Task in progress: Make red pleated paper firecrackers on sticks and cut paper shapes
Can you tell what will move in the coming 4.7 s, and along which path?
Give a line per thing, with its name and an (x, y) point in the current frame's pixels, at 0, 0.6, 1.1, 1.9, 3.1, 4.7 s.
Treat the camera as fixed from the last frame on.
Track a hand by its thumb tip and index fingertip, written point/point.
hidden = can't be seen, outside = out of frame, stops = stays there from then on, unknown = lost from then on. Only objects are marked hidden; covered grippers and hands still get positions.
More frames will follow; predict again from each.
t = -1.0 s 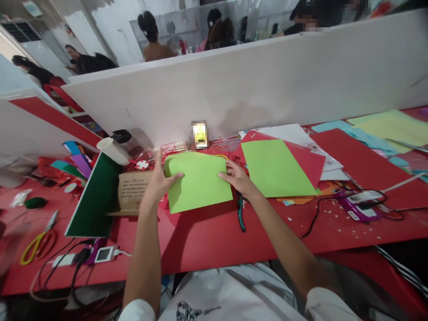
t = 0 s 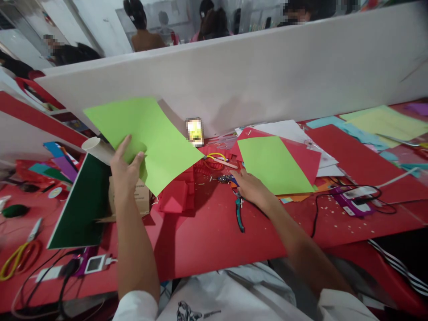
light green paper sheet: (146, 141) (148, 129) (144, 133) (144, 135) hidden (210, 174)
blue hot glue gun: (231, 179) (232, 180) (255, 141) (252, 143) stops
yellow and red handled scissors: (214, 160) (214, 160) (214, 160) (214, 160) (209, 152) (251, 162)
pink pen: (227, 163) (227, 163) (227, 163) (224, 167) (222, 174) (222, 174)
left hand: (148, 151)/(130, 135) (154, 144)/(136, 125) (150, 145)/(132, 128) (149, 147)/(132, 131) unknown
right hand: (241, 187)/(230, 172) (237, 188)/(236, 175) (258, 147)/(263, 138) (224, 158)/(221, 153) (218, 163)/(210, 150) (232, 169)/(228, 154)

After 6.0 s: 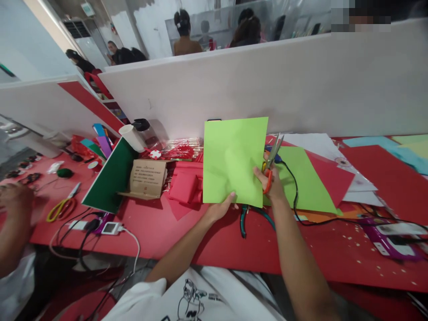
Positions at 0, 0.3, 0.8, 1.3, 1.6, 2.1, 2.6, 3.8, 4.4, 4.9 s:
light green paper sheet: (234, 160) (220, 157) (218, 153) (183, 139) (143, 137) (187, 153) (212, 183) (208, 173) stops
yellow and red handled scissors: (270, 164) (257, 166) (254, 174) (250, 180) (248, 184) stops
pink pen: (234, 175) (234, 175) (234, 175) hidden hidden hidden hidden (246, 191) (264, 181) (241, 202)
small translucent pen cap: hidden hidden hidden hidden hidden hidden hidden (236, 196) (236, 185) (241, 186)
left hand: (235, 192)/(236, 210) (225, 184)/(229, 206) (221, 181)/(226, 203) (196, 168)/(197, 185) (172, 161)/(167, 164) (200, 184)/(204, 201) (219, 205)/(216, 219) (235, 196)/(235, 201) (230, 193)/(233, 176) (214, 216)/(222, 199)
right hand: (253, 167)/(256, 153) (247, 171)/(252, 158) (241, 187)/(240, 184) unknown

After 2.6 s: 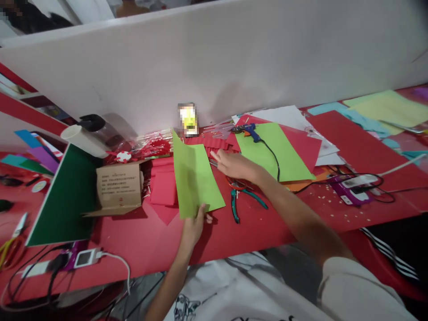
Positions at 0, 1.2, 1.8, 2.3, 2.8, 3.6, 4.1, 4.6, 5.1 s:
light green paper sheet: (196, 180) (189, 169) (189, 169) (190, 171) (189, 164) stops
pink pen: hidden (229, 169) (244, 156) (225, 182) (224, 186) (222, 189) (223, 189) (222, 182) (222, 184)
small translucent pen cap: hidden (224, 187) (221, 174) (226, 174) stops
left hand: (208, 201)/(208, 214) (222, 186)/(224, 191) (217, 185)/(216, 166) (205, 212)/(210, 192) (207, 205)/(207, 185) (206, 204)/(209, 186) (206, 204)/(209, 186) (207, 203)/(209, 188) (207, 204)/(208, 185)
right hand: (219, 163)/(217, 156) (222, 173)/(223, 177) (241, 157)/(239, 160) (220, 187)/(217, 187) (219, 191)/(215, 193) (218, 194)/(217, 199) (218, 194)/(217, 199) (221, 188)/(219, 188) (221, 191)/(219, 191)

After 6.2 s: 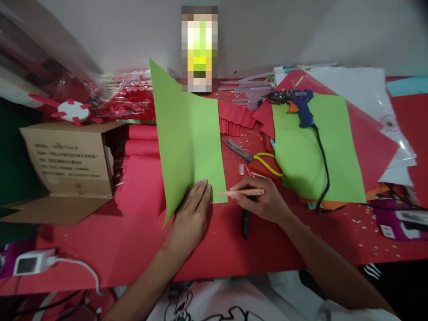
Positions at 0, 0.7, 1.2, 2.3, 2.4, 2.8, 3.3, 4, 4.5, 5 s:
pink pen: (241, 193) (236, 190) (238, 191) (237, 184) (236, 184) (238, 186) (237, 189) (237, 181) stops
right hand: (233, 194)/(232, 195) (232, 192)/(231, 193) (232, 192)/(231, 195) (231, 186)/(230, 187) (232, 186)/(230, 187) (232, 187)/(232, 190) (232, 192)/(232, 193) (232, 183)/(230, 185) stops

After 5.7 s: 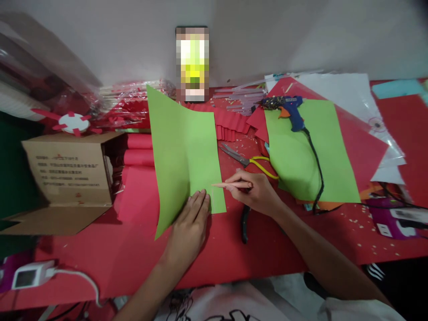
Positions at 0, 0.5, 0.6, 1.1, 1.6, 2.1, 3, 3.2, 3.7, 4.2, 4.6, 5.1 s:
light green paper sheet: (187, 162) (187, 162) (187, 162) (186, 166) (186, 167) (186, 167) (187, 173) stops
left hand: (203, 215)/(212, 194) (203, 215)/(212, 194) (203, 215)/(212, 194) (202, 218)/(214, 197) (203, 219)/(213, 199) (202, 219)/(213, 198) (195, 218)/(210, 198) stops

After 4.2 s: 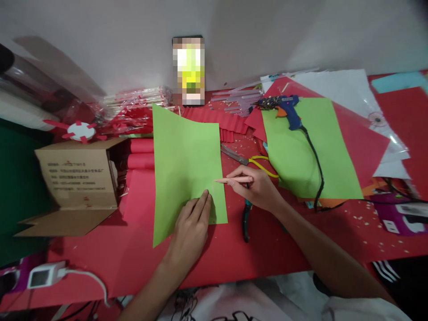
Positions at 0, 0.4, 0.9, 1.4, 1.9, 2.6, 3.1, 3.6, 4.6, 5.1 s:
light green paper sheet: (188, 174) (189, 175) (189, 175) (189, 178) (189, 178) (189, 179) (189, 180) (190, 188) stops
left hand: (195, 218)/(211, 196) (195, 220)/(211, 198) (195, 220)/(211, 198) (196, 222)/(211, 201) (197, 219)/(212, 201) (197, 219)/(211, 202) (198, 216)/(211, 196) (199, 217)/(210, 196) (198, 211)/(210, 195) (196, 201)/(206, 198)

